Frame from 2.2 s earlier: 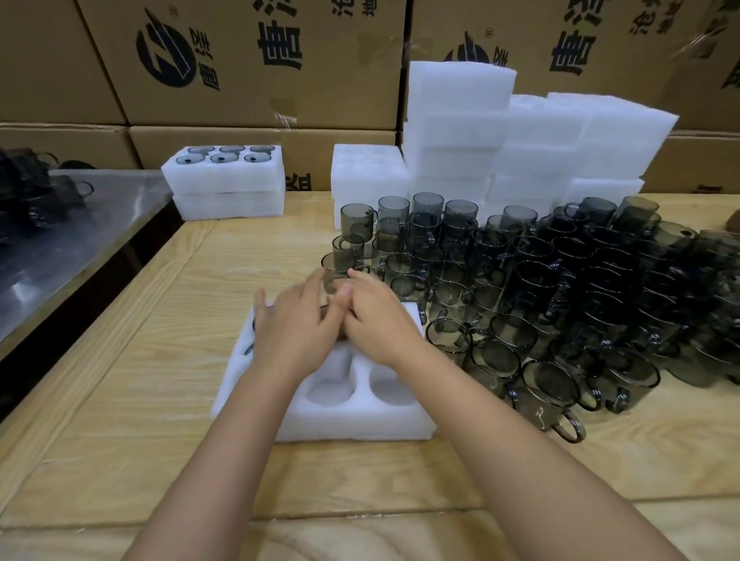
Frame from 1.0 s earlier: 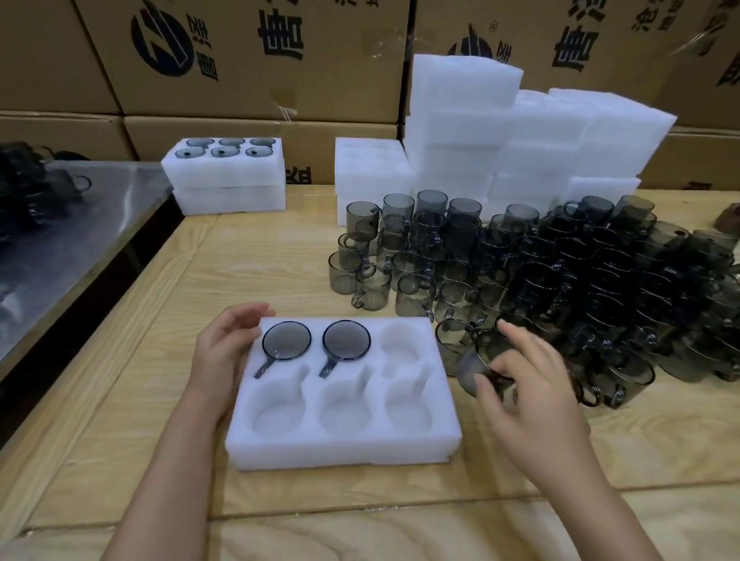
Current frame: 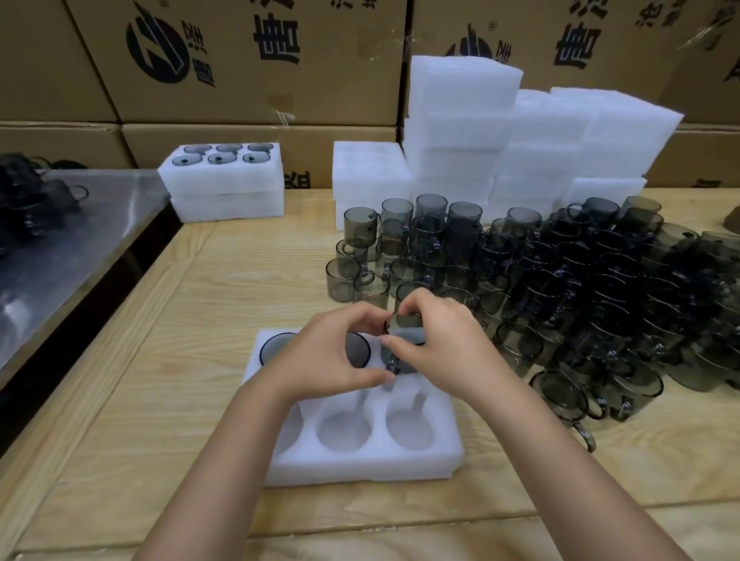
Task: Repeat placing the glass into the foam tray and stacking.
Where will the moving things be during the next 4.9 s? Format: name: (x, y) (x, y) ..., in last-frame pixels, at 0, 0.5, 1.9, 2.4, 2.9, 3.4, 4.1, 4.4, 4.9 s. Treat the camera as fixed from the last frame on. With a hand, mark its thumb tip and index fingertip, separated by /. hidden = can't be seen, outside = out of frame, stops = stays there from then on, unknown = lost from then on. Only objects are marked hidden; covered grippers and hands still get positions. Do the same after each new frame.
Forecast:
white foam tray: (350, 407) (350, 407) (334, 403) (353, 395) (374, 388) stops
smoked glass mug: (404, 344) (400, 351) (437, 340) stops
smoked glass mug: hidden hidden (453, 355) (495, 323) (459, 373) (446, 391) (434, 406) (437, 407) (443, 408)
left hand: (394, 375)/(396, 315) (399, 306)/(402, 276) (262, 366)/(278, 322) (282, 357)/(295, 323) (293, 318)/(300, 299) (446, 332)/(458, 327) (455, 348)/(478, 333) (460, 361)/(483, 337) (437, 338)/(433, 294)
right hand: (379, 331)/(400, 311) (384, 318)/(387, 281) (445, 367)/(448, 351) (502, 347)/(504, 347) (472, 400)/(470, 397) (448, 407)/(449, 399) (400, 368)/(400, 307) (400, 374)/(405, 312) (445, 348)/(441, 306)

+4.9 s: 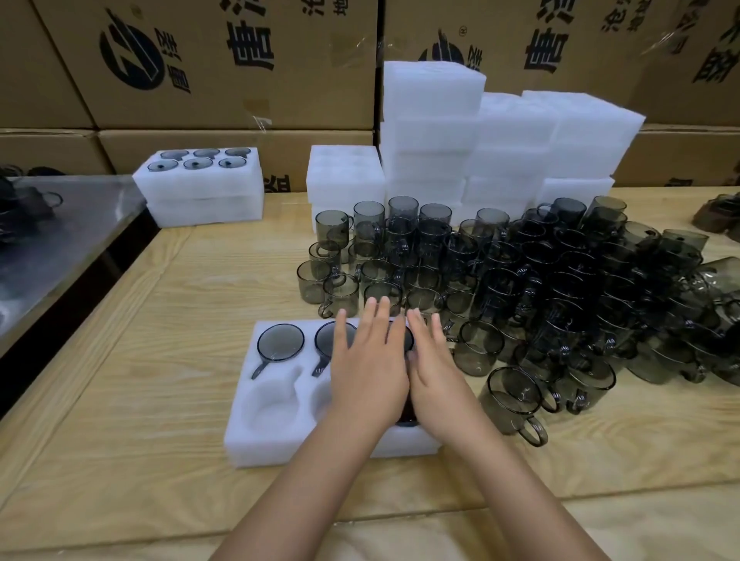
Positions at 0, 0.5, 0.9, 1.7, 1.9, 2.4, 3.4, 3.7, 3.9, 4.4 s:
smoked glass mug: (512, 400) (500, 399) (491, 398) (338, 380) (335, 388) (344, 392) (347, 406) (348, 408) (351, 398) (350, 406)
left hand: (399, 337)/(396, 294) (391, 331)/(377, 300) (290, 346)/(304, 339) (275, 377)/(270, 332) (266, 378)/(269, 334) (267, 375)/(264, 335) (350, 326)/(345, 303) (347, 337)/(342, 307) (332, 329)/(323, 301) (331, 333)/(313, 304)
right hand: (407, 346)/(405, 306) (449, 373)/(463, 355) (489, 405)/(487, 395) (347, 399)/(364, 388) (340, 405)/(357, 397) (359, 396)/(360, 395) (339, 365)/(313, 318) (333, 376)/(319, 324) (355, 336)/(352, 301) (351, 343)/(362, 310)

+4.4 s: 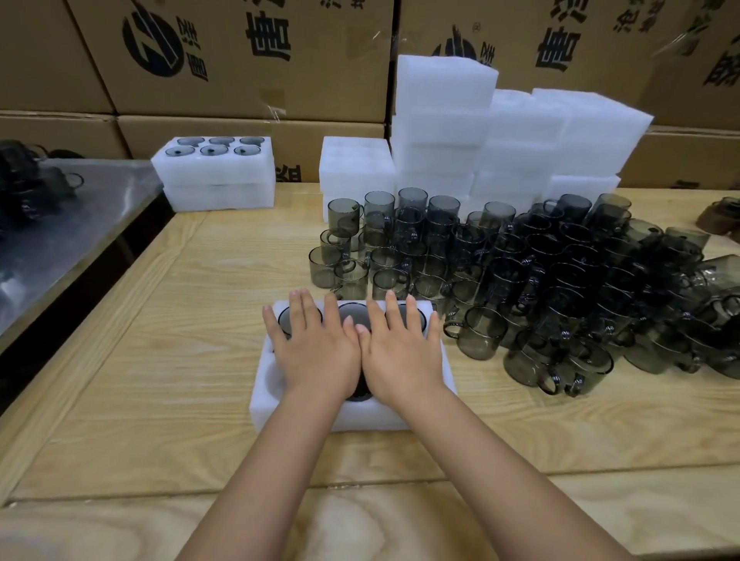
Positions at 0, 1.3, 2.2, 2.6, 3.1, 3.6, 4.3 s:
smoked glass mug: (360, 379) (347, 368) stops
smoked glass mug: (480, 332) (471, 333) (286, 326) (290, 364) (289, 366) (286, 369) (281, 374)
left hand: (342, 313)/(325, 285) (269, 320)/(277, 309) (273, 344)/(294, 308) (265, 322)/(288, 302) (279, 311)/(297, 301) (329, 329)/(352, 318) (375, 345)/(361, 307)
right hand: (361, 322)/(372, 293) (476, 328)/(482, 331) (280, 360)/(282, 283) (266, 390)/(290, 324) (270, 357)/(293, 325) (281, 360)/(276, 306) (393, 309)/(378, 296)

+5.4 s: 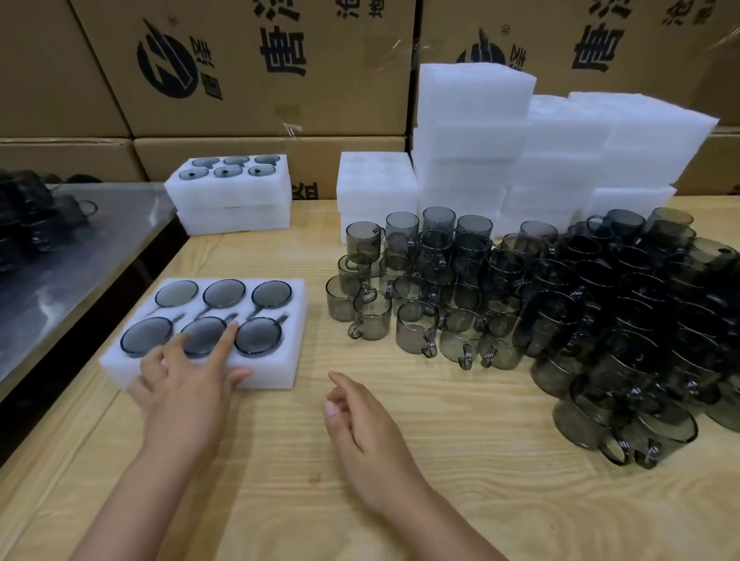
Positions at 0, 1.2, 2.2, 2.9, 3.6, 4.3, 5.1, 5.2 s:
white foam tray: (208, 332) (211, 239) stops
white foam tray: (377, 180) (377, 180) (370, 176) (346, 128) (419, 451) (398, 437) stops
smoked glass mug: (224, 294) (221, 214) stops
smoked glass mug: (272, 295) (255, 214) stops
smoked glass mug: (258, 335) (245, 233) stops
smoked glass mug: (203, 337) (208, 234) stops
smoked glass mug: (147, 337) (170, 235) stops
smoked glass mug: (371, 315) (371, 315) (371, 315) (371, 315) (371, 315) (371, 315) (363, 314) (359, 303)
left hand: (242, 362)/(229, 324) (252, 282)/(207, 256) (335, 338)/(324, 330) (334, 340)/(324, 330) (292, 308)/(311, 311) (335, 330)/(339, 333) (308, 321)/(319, 319) (294, 326)/(305, 320)
right hand: (323, 401)/(324, 362) (308, 421)/(307, 421) (373, 166)/(369, 178) (390, 164)/(383, 177) (554, 425)/(511, 420) (456, 394)/(456, 382) (347, 302)/(371, 286) (345, 292)/(364, 273)

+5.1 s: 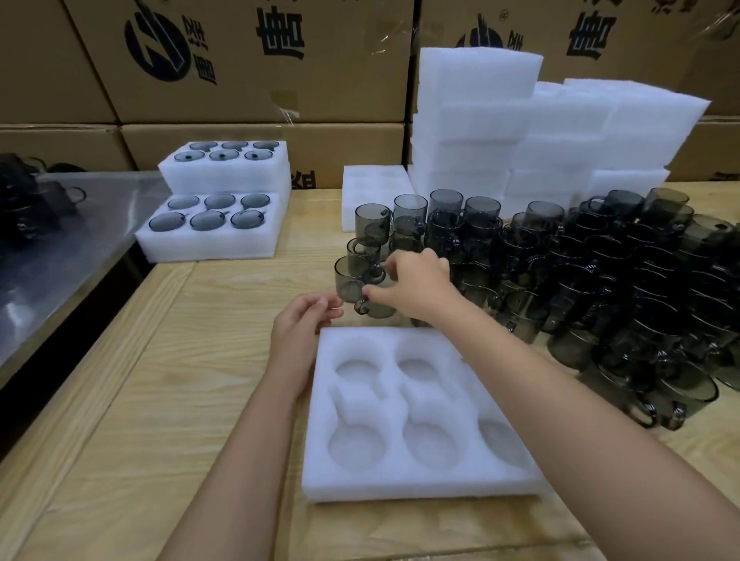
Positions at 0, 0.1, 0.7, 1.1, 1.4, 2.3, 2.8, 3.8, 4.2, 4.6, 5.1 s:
smoked glass mug: (378, 295) (377, 281) (364, 349) (353, 363) (353, 371) (359, 369) stops
smoked glass mug: (432, 307) (432, 307) (432, 307) (432, 307) (432, 307) (426, 296) (419, 307) (414, 336) (419, 349) (413, 359) (413, 359)
left hand: (323, 303)/(335, 300) (309, 307)/(321, 301) (340, 344)/(352, 310) (326, 305)/(350, 318) (337, 278)/(357, 280) (327, 316)/(348, 302) (331, 313)/(352, 308) (425, 384)/(406, 305) (422, 377)/(414, 319) (417, 283)/(420, 262) (437, 336)/(456, 315)
right hand: (362, 282)/(384, 267) (363, 270)/(379, 252) (371, 352)/(336, 316) (359, 375)/(327, 341) (332, 323)/(317, 292) (419, 288)/(415, 282) (436, 306)/(425, 311) (431, 346)/(408, 308) (427, 359)/(402, 320) (402, 300)/(379, 283) (387, 360)/(367, 314)

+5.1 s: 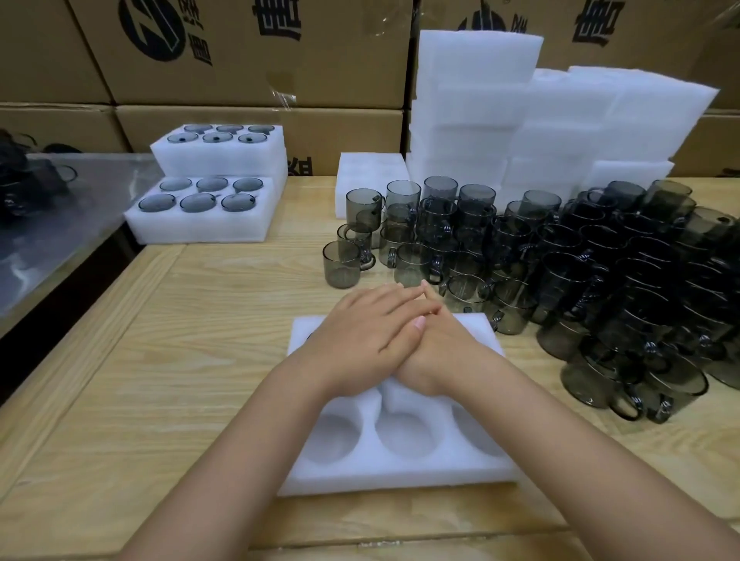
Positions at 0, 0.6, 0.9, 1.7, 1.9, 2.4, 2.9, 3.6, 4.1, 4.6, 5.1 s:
white foam tray: (402, 407) (402, 407) (402, 407) (402, 407) (402, 407) (402, 407) (402, 407) (402, 407) (402, 407) (402, 407) (390, 393)
smoked glass mug: (342, 264) (342, 264) (342, 264) (337, 269) (338, 257) (475, 294) (472, 333) (468, 355) (457, 346) (448, 338) (448, 338)
left hand: (418, 319)/(441, 301) (428, 320)/(447, 306) (430, 322)/(451, 306) (332, 280)/(325, 270) (342, 261)/(332, 258) (455, 299)/(458, 285) (450, 332)/(463, 317) (494, 288)/(494, 254) (510, 335)/(518, 318) (306, 281)/(321, 265) (310, 323)/(321, 295)
right hand: (369, 345)/(352, 298) (371, 340)/(348, 308) (376, 339)/(355, 308) (368, 322)/(350, 302) (367, 324)/(352, 303) (493, 256)/(475, 245) (476, 297)/(463, 295) (440, 319)/(419, 294) (427, 347)/(426, 288) (407, 327)/(402, 296) (479, 303)/(461, 286)

